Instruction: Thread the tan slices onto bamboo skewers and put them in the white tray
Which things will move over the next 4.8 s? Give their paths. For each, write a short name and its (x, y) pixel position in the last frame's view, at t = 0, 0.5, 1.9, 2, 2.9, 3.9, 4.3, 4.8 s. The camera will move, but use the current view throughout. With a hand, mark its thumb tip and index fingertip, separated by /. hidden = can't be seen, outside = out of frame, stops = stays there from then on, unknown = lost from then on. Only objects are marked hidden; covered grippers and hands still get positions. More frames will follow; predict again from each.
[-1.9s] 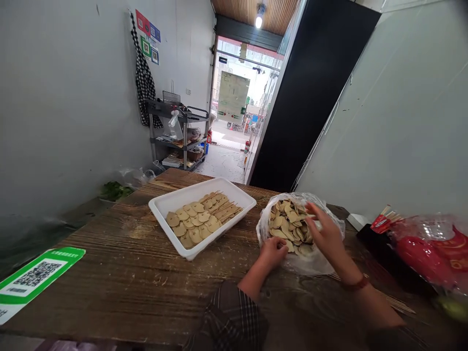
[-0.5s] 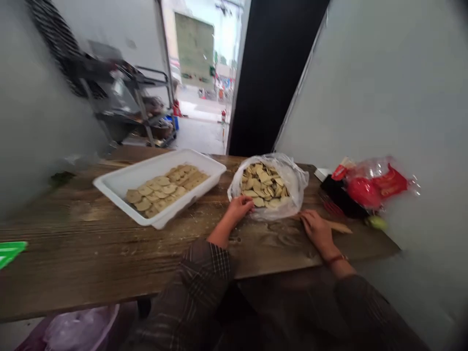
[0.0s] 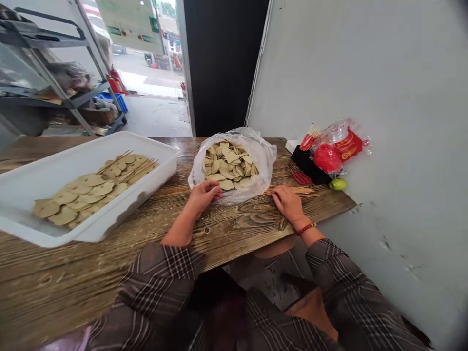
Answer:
bamboo skewer: hidden (275, 204) (252, 197) (252, 199) (252, 202) (259, 199) (251, 200) (250, 201)
tan oval slice: hidden hidden (221, 177) (221, 178) (215, 173) (230, 174) (221, 179) (220, 181)
left hand: (224, 187)/(222, 186) (223, 187)/(221, 186) (217, 180)/(219, 180) (215, 178)/(217, 179) (216, 174)/(211, 175) (225, 177)/(223, 180) (218, 175)/(219, 172) (221, 176)/(214, 168)
right hand: (274, 195)/(273, 195) (257, 203)/(255, 202) (233, 176)/(226, 175) (233, 177)/(226, 176) (233, 179)/(227, 178) (238, 169)/(237, 173) (231, 183)/(227, 182) (228, 183)/(227, 186)

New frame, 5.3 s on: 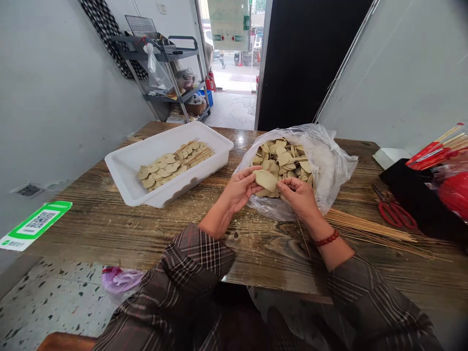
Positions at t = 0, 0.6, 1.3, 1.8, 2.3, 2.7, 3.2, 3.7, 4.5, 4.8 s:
bamboo skewer: (298, 218) (295, 217) (296, 217) (302, 223) (303, 222) (300, 223) (298, 224) (294, 224) (298, 217) (288, 223)
tan oval slice: (266, 180) (264, 181) (263, 181) (267, 179) (270, 176) (266, 179) (275, 179) (271, 183) (260, 176) (256, 175)
left hand: (259, 173)/(262, 169) (256, 173)/(257, 171) (256, 175)/(256, 175) (259, 175)/(260, 175) (264, 177)/(263, 171) (267, 180)/(263, 176) (271, 183)/(270, 181) (272, 186)/(266, 187) (259, 176)/(256, 169) (255, 174)/(253, 169)
right hand: (277, 184)/(278, 188) (270, 190)/(272, 184) (273, 188)/(273, 189) (278, 183)/(283, 188) (281, 181)/(284, 186) (273, 186)/(270, 185) (276, 180)/(280, 194) (272, 187)/(273, 192) (283, 179)/(278, 174) (268, 191)/(259, 189)

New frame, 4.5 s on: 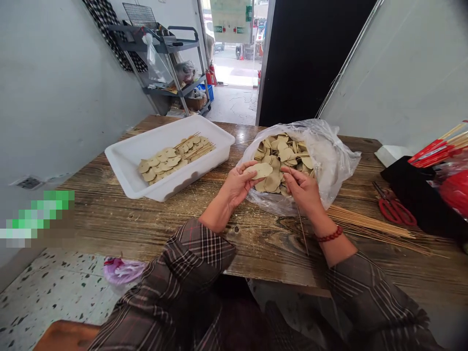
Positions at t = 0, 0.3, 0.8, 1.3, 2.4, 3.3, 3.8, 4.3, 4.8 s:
bamboo skewer: (298, 213) (288, 217) (286, 219) (287, 218) (288, 217) (285, 201) stops
tan oval slice: (261, 171) (257, 170) (258, 170) (259, 169) (258, 170) (259, 171) (261, 173) (265, 173) (270, 176)
left hand: (259, 171)/(257, 164) (255, 169)/(253, 164) (259, 169)/(254, 165) (259, 171)/(253, 167) (262, 171)/(258, 169) (259, 170)/(254, 169) (261, 170)/(256, 171) (263, 173)/(260, 171) (265, 178)/(261, 176)
right hand: (283, 175)/(278, 169) (269, 186)/(260, 184) (265, 191)/(257, 190) (265, 190)/(258, 191) (266, 190)/(261, 194) (266, 190)/(264, 195) (266, 191)/(263, 195) (267, 188)/(263, 194) (269, 187)/(266, 195)

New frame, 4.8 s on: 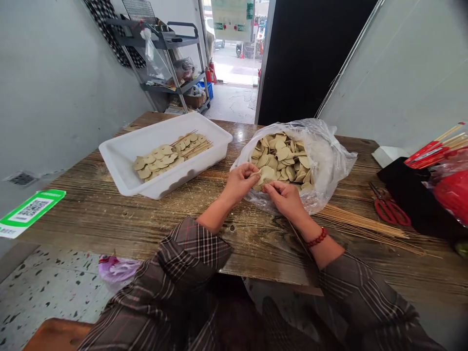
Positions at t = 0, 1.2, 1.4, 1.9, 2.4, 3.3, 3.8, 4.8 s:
bamboo skewer: (282, 198) (292, 186) (300, 182) (295, 182) (288, 187) (277, 194) stops
tan oval slice: (267, 175) (271, 164) (285, 157) (278, 162) (270, 168) (260, 180) stops
tan oval slice: hidden hidden (268, 179) (268, 179) (257, 173) (240, 161) (246, 162) (247, 163)
left hand: (262, 176)/(258, 175) (263, 172)/(262, 174) (266, 183)/(263, 183) (264, 186)/(264, 185) (256, 176)/(255, 176) (240, 162)/(239, 160) (247, 167)/(245, 164) (244, 166)/(241, 165)
right hand: (265, 186)/(263, 194) (280, 174)/(276, 177) (290, 167)/(285, 170) (283, 172)/(278, 174) (278, 176)/(273, 179) (265, 191)/(260, 192) stops

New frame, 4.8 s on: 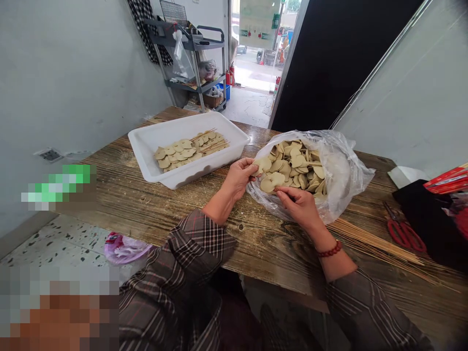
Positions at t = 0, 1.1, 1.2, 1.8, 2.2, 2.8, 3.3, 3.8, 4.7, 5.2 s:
bamboo skewer: (290, 197) (291, 195) (291, 195) (289, 197) (289, 198) (289, 197) (292, 193) (306, 187) (293, 194) (293, 202)
tan oval slice: (273, 181) (276, 180) (276, 180) (274, 182) (274, 184) (272, 181) (276, 181) (292, 169) (275, 181) (276, 190)
tan oval slice: (263, 165) (267, 167) (267, 167) (265, 169) (267, 171) (266, 168) (271, 170) (289, 159) (268, 172) (268, 182)
tan oval slice: hidden hidden hidden hidden hidden hidden hidden (274, 182) (258, 163) (256, 161)
left hand: (260, 167)/(257, 165) (265, 165)/(263, 167) (267, 166)/(266, 168) (272, 170)/(269, 169) (275, 174)/(271, 172) (272, 170)/(269, 167) (275, 173)/(273, 171) (271, 189)/(269, 185) (258, 165)/(254, 161) (256, 164)/(253, 160)
right hand: (278, 193)/(272, 191) (279, 189)/(276, 195) (279, 189)/(276, 195) (277, 192)/(274, 198) (279, 192)/(276, 198) (278, 190)/(275, 194) (282, 187)/(279, 192) (298, 177)/(293, 180) (283, 190)/(279, 192) (284, 199)/(280, 200)

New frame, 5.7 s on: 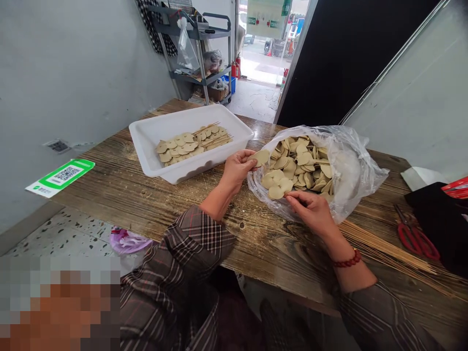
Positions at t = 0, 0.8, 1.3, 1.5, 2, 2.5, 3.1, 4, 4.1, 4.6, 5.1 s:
tan oval slice: (260, 158) (264, 163) (262, 159) (262, 159) (265, 161) (266, 161) (271, 163) (270, 160) (270, 161) (265, 160) (270, 162)
left hand: (260, 162)/(258, 157) (264, 165)/(263, 162) (260, 159)/(257, 158) (260, 160)/(257, 159) (263, 162)/(260, 161) (263, 164)/(260, 162) (269, 168)/(264, 165) (271, 160)/(273, 162) (273, 163)/(275, 163) (271, 161)/(274, 161) (276, 165)/(278, 166)

